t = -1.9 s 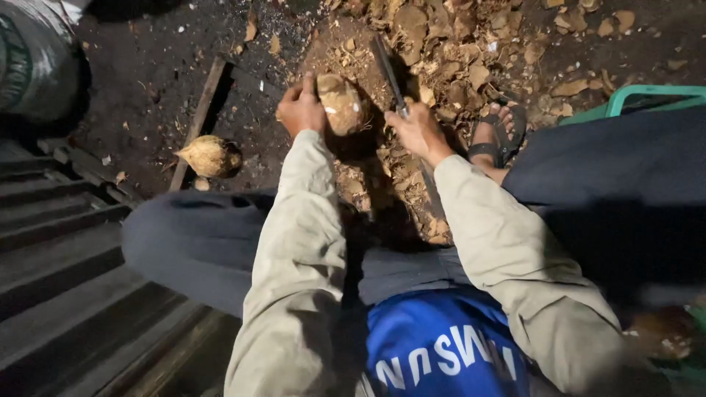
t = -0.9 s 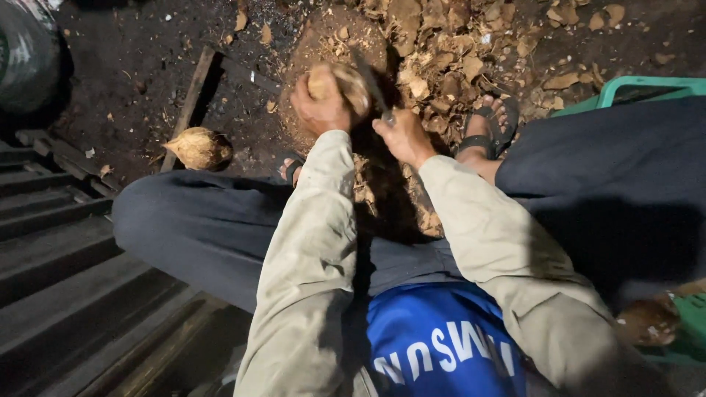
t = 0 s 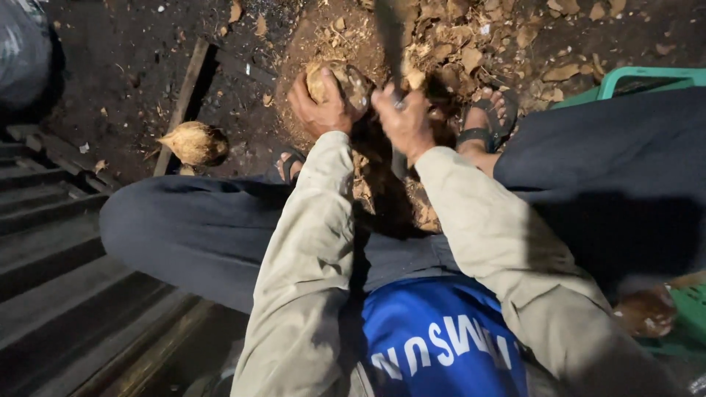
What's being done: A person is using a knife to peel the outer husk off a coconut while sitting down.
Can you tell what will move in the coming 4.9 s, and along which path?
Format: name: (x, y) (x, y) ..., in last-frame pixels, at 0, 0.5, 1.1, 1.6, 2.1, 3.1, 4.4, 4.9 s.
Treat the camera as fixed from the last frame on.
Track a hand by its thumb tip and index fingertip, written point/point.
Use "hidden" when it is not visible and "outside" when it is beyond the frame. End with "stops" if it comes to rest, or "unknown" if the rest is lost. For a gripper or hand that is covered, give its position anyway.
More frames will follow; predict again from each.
long dark knife: (392, 50) (378, 83) (367, 74) (382, 55) (383, 60) (369, 94) (380, 83) (367, 88)
left hand: (326, 72)/(304, 71) (336, 75)/(310, 66) (326, 87)/(303, 81) (324, 88)/(303, 80) (325, 89)/(305, 81) (328, 84)/(297, 82) (323, 73)/(299, 81) (316, 71)/(291, 83)
right hand: (376, 92)/(379, 113) (377, 115)/(397, 109) (370, 117)/(383, 133) (374, 99)/(386, 118) (371, 106)/(381, 125) (373, 132)/(385, 145) (381, 122)/(395, 131) (364, 127)/(377, 139)

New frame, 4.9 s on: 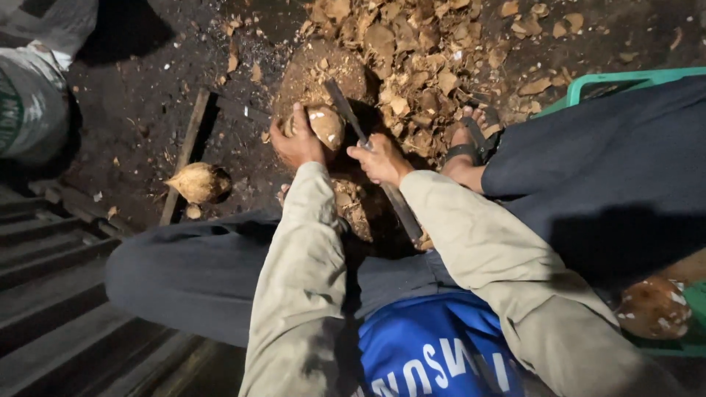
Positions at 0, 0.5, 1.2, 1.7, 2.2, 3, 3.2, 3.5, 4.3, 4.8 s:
long dark knife: (347, 115) (341, 91) (345, 108) (348, 99) (344, 99) (337, 74) (331, 109) (326, 97) (324, 99) (337, 84)
left hand: (300, 104)/(280, 117) (290, 102)/(288, 117) (283, 100)/(284, 118) (285, 101)/(288, 117) (282, 101)/(286, 116) (287, 104)/(291, 112) (288, 104)/(291, 112) (288, 106)/(290, 110) (290, 107)/(288, 112) (294, 107)/(290, 111)
right hand: (349, 150)/(362, 160) (345, 135)/(362, 152) (343, 140)/(361, 152) (350, 141)/(366, 154) (350, 138)/(363, 142) (346, 119)/(364, 136) (346, 136)/(366, 148) (342, 132)/(360, 144) (339, 128)/(346, 138) (345, 121)/(361, 137)

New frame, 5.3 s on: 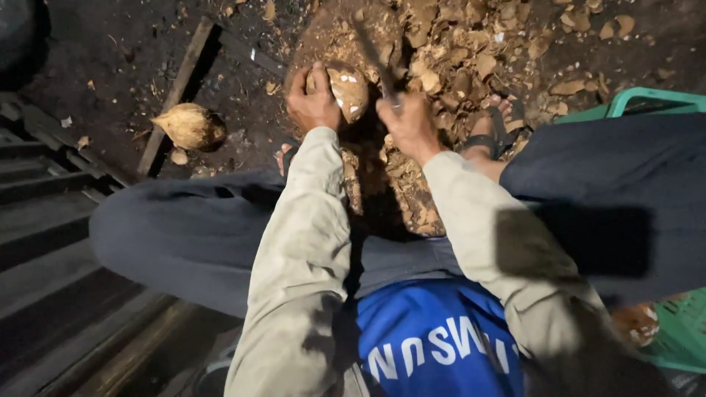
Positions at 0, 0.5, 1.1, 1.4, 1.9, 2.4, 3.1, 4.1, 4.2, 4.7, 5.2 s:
long dark knife: (376, 63) (368, 84) (369, 79) (381, 45) (379, 71) (381, 75) (384, 51) (367, 92) (366, 87) (413, 36) (397, 43)
left hand: (316, 65)/(314, 68) (323, 72)/(313, 71) (318, 71)/(309, 76) (312, 76)/(307, 74) (310, 76)/(307, 78) (332, 70)/(312, 59) (325, 64)/(324, 74) (334, 65)/(286, 75) (347, 72)/(289, 76) (311, 55)/(310, 59) (315, 55)/(315, 54)
right hand: (378, 102)/(388, 122) (379, 119)/(388, 122) (372, 123)/(384, 137) (378, 92)/(384, 103) (379, 111)/(394, 124) (378, 114)/(392, 128) (383, 96)/(396, 115) (367, 132)/(375, 139) (366, 127)/(372, 136) (401, 79)/(419, 103) (387, 88)/(404, 113)

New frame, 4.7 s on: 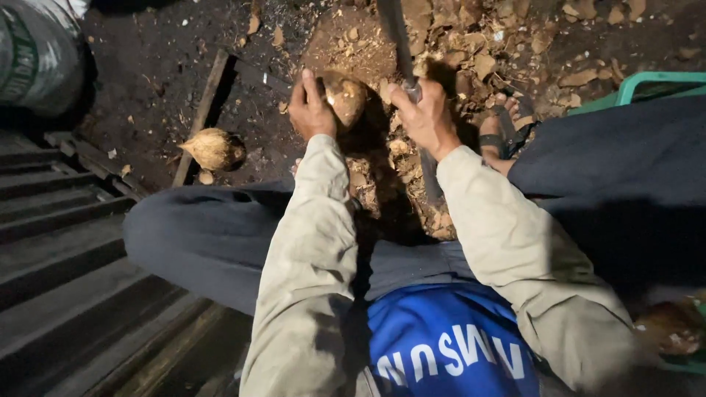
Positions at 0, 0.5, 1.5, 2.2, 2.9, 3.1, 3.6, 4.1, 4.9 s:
brown coconut with white chipped spots: (336, 100) (339, 97) (339, 95) (332, 102) (344, 99) (343, 105) (338, 99) (342, 99) (351, 94)
long dark knife: (399, 44) (383, 53) (363, 64) (375, 91) (382, 94) (384, 86) (386, 98) (388, 90) (383, 86)
left hand: (307, 73)/(310, 75) (313, 71)/(314, 71) (317, 72)/(316, 71) (314, 76)/(310, 79) (359, 83)/(323, 84) (359, 85)/(324, 87) (355, 79)/(314, 75) (346, 76)/(320, 78) (342, 64)/(326, 80)
right hand: (392, 87)/(412, 108) (378, 97)/(396, 119) (367, 104)/(385, 119) (375, 123)/(390, 139) (383, 124)/(400, 128) (390, 120)/(407, 122) (388, 120)/(399, 125) (396, 121)/(404, 130) (391, 117)/(402, 134)

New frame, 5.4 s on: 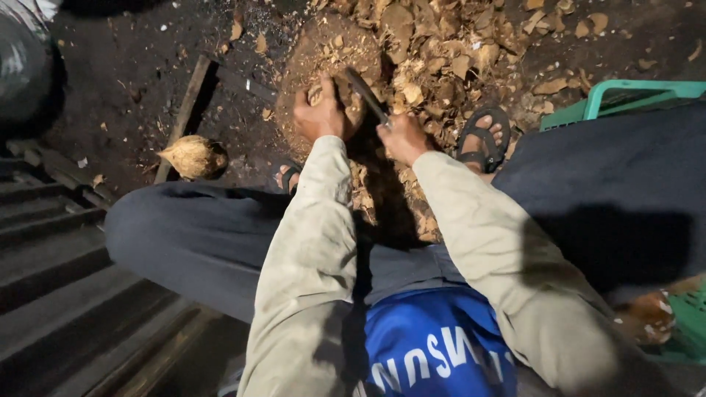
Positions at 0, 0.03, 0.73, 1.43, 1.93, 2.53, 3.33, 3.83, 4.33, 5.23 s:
brown coconut with white chipped spots: (335, 106) (333, 105) (321, 107) (321, 105) (320, 102) (320, 103) (318, 113) (323, 114) stops
long dark knife: (368, 97) (369, 97) (357, 100) (349, 88) (353, 61) (349, 91) (358, 100) stops
left hand: (324, 74)/(310, 89) (326, 75)/(311, 90) (291, 81)/(293, 94) (293, 79)/(292, 82) (297, 77)/(292, 83) (306, 81)/(294, 86) (303, 88)/(286, 93) (328, 98)/(298, 97) (337, 95)/(299, 92) (327, 91)/(303, 80)
right hand: (374, 125)/(385, 136) (373, 132)/(386, 142) (358, 136)/(371, 151) (353, 119)/(363, 134) (353, 109)/(365, 128) (354, 130)/(368, 142) (361, 133)/(377, 146) (366, 136)/(378, 148) (362, 137)/(375, 150) (362, 136)/(372, 150)

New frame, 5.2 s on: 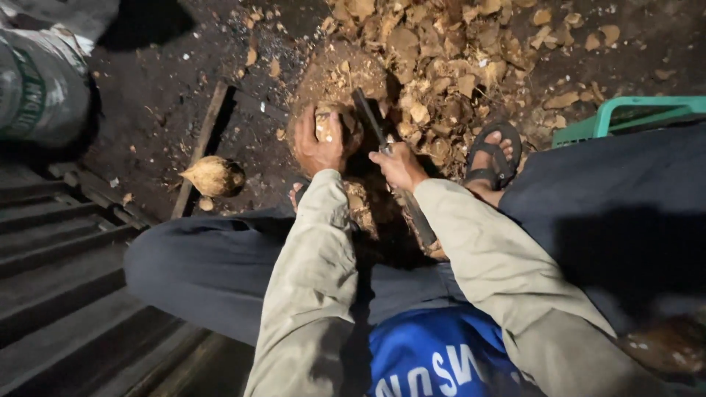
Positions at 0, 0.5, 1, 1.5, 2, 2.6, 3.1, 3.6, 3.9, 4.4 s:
long dark knife: (372, 121) (368, 127) (370, 104) (360, 112) (368, 114) (363, 99) (368, 122) (383, 93) (357, 111) (337, 128)
left hand: (337, 113)/(314, 103) (337, 112)/(307, 106) (326, 99)/(310, 106) (317, 87)/(308, 98) (305, 95)/(316, 112) (312, 94)/(311, 104) (321, 95)/(303, 101) (319, 105)/(299, 118) (316, 100)/(290, 125) (303, 98)/(298, 125)
right hand: (372, 154)/(382, 167) (367, 160)/(378, 166) (374, 139)/(387, 157) (368, 144)/(382, 154) (376, 144)/(381, 151) (366, 134)/(378, 150) (373, 148)/(384, 158) (377, 133)/(391, 147) (367, 146)/(379, 156) (361, 159)/(367, 162)

